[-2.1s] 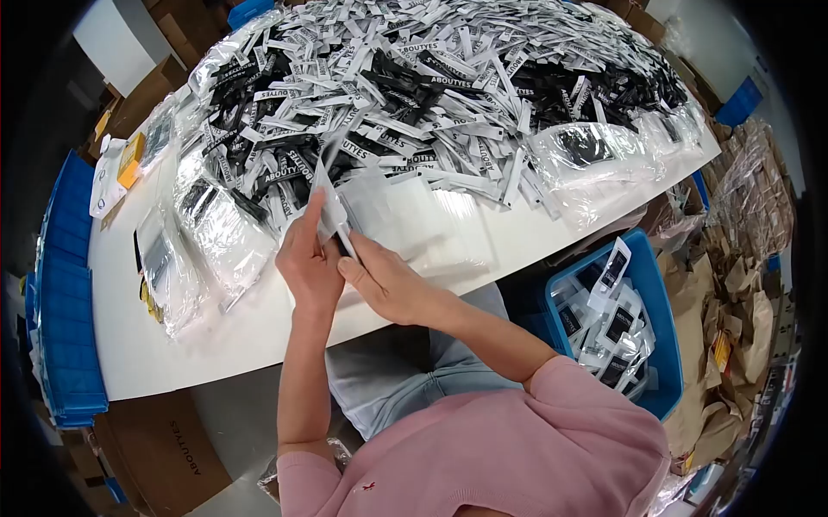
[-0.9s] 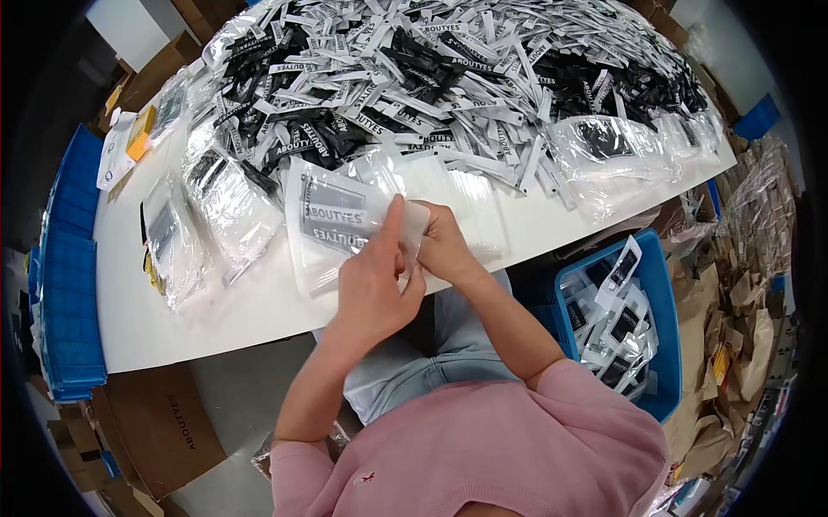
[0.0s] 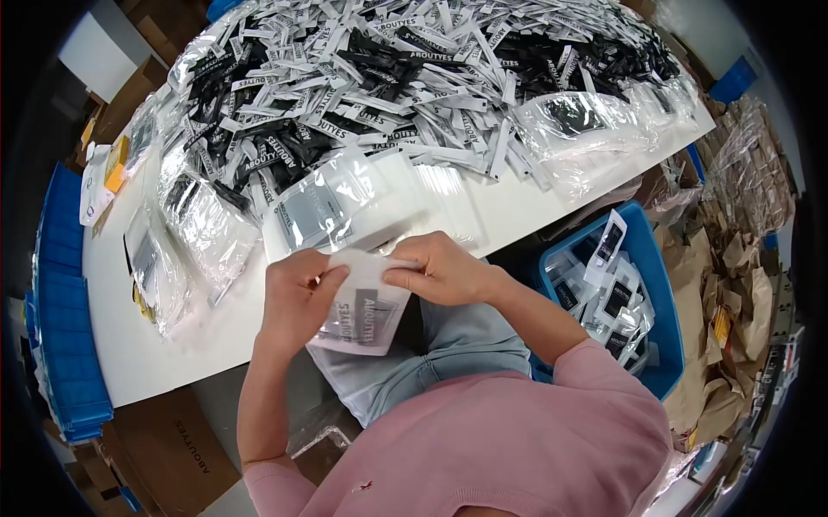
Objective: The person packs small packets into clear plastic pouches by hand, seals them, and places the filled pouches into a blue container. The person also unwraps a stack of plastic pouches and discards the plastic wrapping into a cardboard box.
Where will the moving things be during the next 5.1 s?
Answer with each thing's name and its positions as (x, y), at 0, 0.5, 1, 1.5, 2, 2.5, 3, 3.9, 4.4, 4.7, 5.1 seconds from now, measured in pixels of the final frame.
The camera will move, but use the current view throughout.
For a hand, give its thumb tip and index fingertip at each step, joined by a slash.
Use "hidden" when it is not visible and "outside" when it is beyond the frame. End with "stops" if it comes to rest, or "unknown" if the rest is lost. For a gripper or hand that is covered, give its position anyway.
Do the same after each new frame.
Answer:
clear pouch with grey label: (362, 301) (552, 292) hidden hidden hidden hidden hidden hidden hidden hidden hidden
bunch of black and white packets: (349, 317) (548, 302) hidden hidden hidden hidden hidden hidden hidden hidden hidden
clear pouch with grey label: (330, 204) (330, 204) (358, 216) (356, 226) (349, 219) (337, 203) (358, 180) (312, 136) (334, 151) (329, 180) (347, 215)
bunch of black and white packets: hidden hidden hidden (388, 82) (470, 80) (481, 178) (388, 228) (380, 182) (357, 201) (351, 212) (340, 250)
left hand: (341, 270)/(338, 274) (363, 240)/(351, 244) (373, 257)/(380, 223) (374, 261)/(374, 231) (375, 259)/(371, 229) (362, 211)/(368, 200) (382, 239)/(380, 218) (322, 205)/(345, 161) (350, 207)/(340, 152) (350, 224)/(342, 168) (353, 228)/(344, 145)
right hand: (389, 280)/(390, 277) (571, 254)/(570, 250) (432, 153)/(415, 140) (400, 99)/(396, 97) (454, 79)/(466, 85) (458, 177)/(468, 192) (380, 235)/(388, 221) (372, 208)/(376, 182) (355, 228)/(355, 229) (369, 225)/(363, 223) (373, 227)/(358, 215)

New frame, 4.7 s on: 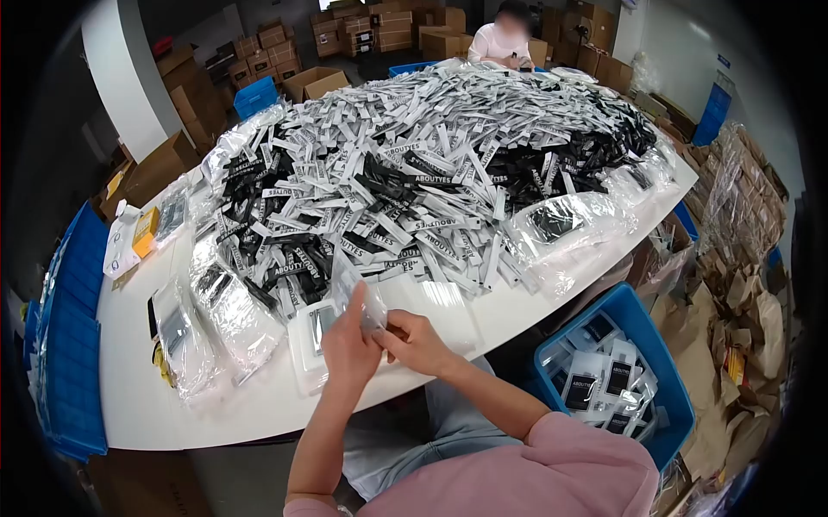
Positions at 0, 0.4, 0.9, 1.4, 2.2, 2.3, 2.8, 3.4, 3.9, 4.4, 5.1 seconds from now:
clear pouch with grey label: (352, 295) (367, 323) (356, 375) (397, 383) hidden hidden hidden hidden hidden hidden hidden
bunch of black and white packets: (369, 321) (359, 349) (348, 386) (389, 389) hidden hidden hidden hidden hidden hidden hidden
clear pouch with grey label: (334, 326) (334, 326) (334, 326) (334, 326) (359, 320) (353, 326) stops
bunch of black and white packets: hidden hidden hidden hidden hidden (488, 232) (388, 189) (467, 282) (477, 286) (486, 289) (476, 287)
left hand: (367, 330)/(362, 286) (371, 333)/(366, 273) (370, 333)/(359, 341) (390, 351)/(389, 350) (379, 353)/(376, 324) (372, 360)/(368, 332) (370, 361)/(367, 331) (370, 396)/(283, 225) (318, 389)/(225, 238) (216, 360)/(120, 228) (472, 351)/(430, 193)
right hand: (383, 331)/(377, 329) (386, 333)/(374, 323) (386, 338)/(394, 343) (405, 354)/(408, 352) (477, 248)/(487, 237) (472, 237)/(482, 237) (397, 201)/(399, 196) (466, 288)/(459, 274) (463, 282)/(466, 273) (477, 280)/(471, 277) (467, 297)/(469, 289)

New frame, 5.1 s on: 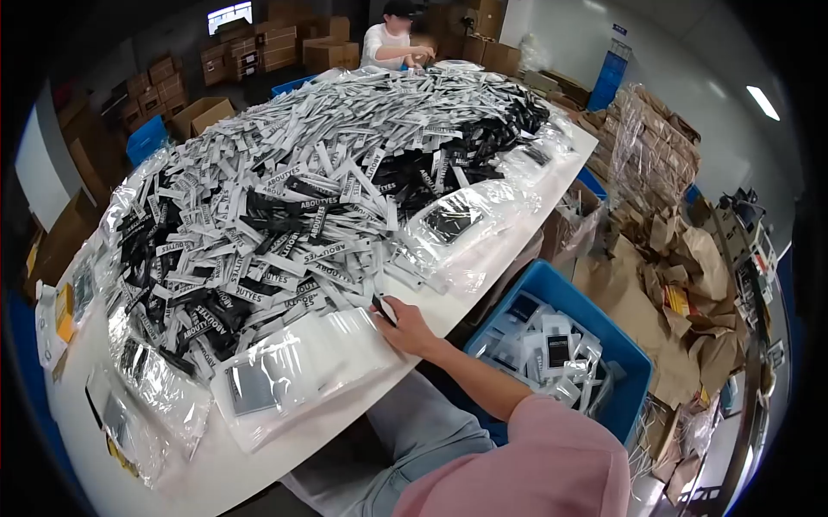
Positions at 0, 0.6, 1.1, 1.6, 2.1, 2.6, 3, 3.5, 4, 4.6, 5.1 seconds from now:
clear pouch with grey label: (274, 375) (274, 375) (274, 375) (274, 375) (274, 375) (274, 375) (274, 375) (270, 375) (278, 373) (277, 349) (278, 315)
bunch of black and white packets: (383, 308) (382, 309) (517, 241) (583, 110) outside (516, 6) (366, 278) (388, 308) (342, 327) (308, 376) (291, 393)
left hand: (357, 444)/(242, 293) (332, 470)/(230, 380) (308, 508)/(225, 445) outside/(224, 493) (323, 444)/(236, 414) (284, 501)/(211, 482) (283, 482)/(236, 457) (275, 393)/(269, 378) (304, 392)/(313, 366) (307, 390)/(299, 375) (277, 386)/(269, 371)
right hand: (376, 320)/(376, 310) (374, 318)/(376, 310) (433, 297)/(392, 140) (586, 79)/(505, 26) unknown

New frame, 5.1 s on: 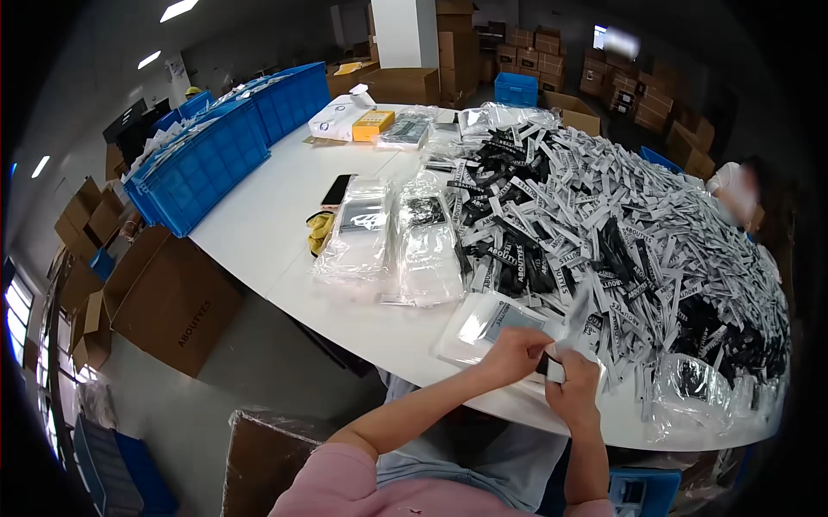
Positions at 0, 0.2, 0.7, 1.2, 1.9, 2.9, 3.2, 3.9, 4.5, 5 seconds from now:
clear pouch with grey label: (577, 317) (593, 339) (569, 304) (548, 310) (510, 376) hidden hidden hidden hidden hidden
bunch of black and white packets: (551, 367) (561, 368) (557, 363) (543, 345) (497, 372) hidden hidden hidden hidden hidden
clear pouch with grey label: (511, 328) (511, 328) (511, 328) (511, 328) (511, 328) (511, 328) (513, 344) (511, 342) (522, 327) (545, 342)
bunch of black and white packets: hidden hidden hidden hidden hidden hidden hidden (654, 297) (626, 385) (603, 359)
left hand: (536, 352)/(549, 340) (540, 350)/(553, 332) (537, 351)/(572, 333) (530, 362)/(557, 316) (541, 350)/(536, 349) (517, 371)/(531, 349) (523, 380)/(542, 354) (513, 367)/(529, 350) (530, 337)/(538, 323) (560, 393)/(578, 360)
right hand: (547, 369)/(554, 359) (546, 370)/(557, 363) (548, 355)/(541, 349) (540, 369)/(541, 368) (558, 369)/(550, 370) (662, 444)/(668, 440) (612, 336)/(613, 329) (645, 299)/(649, 304) (615, 381)/(618, 393) (582, 366)/(578, 372)

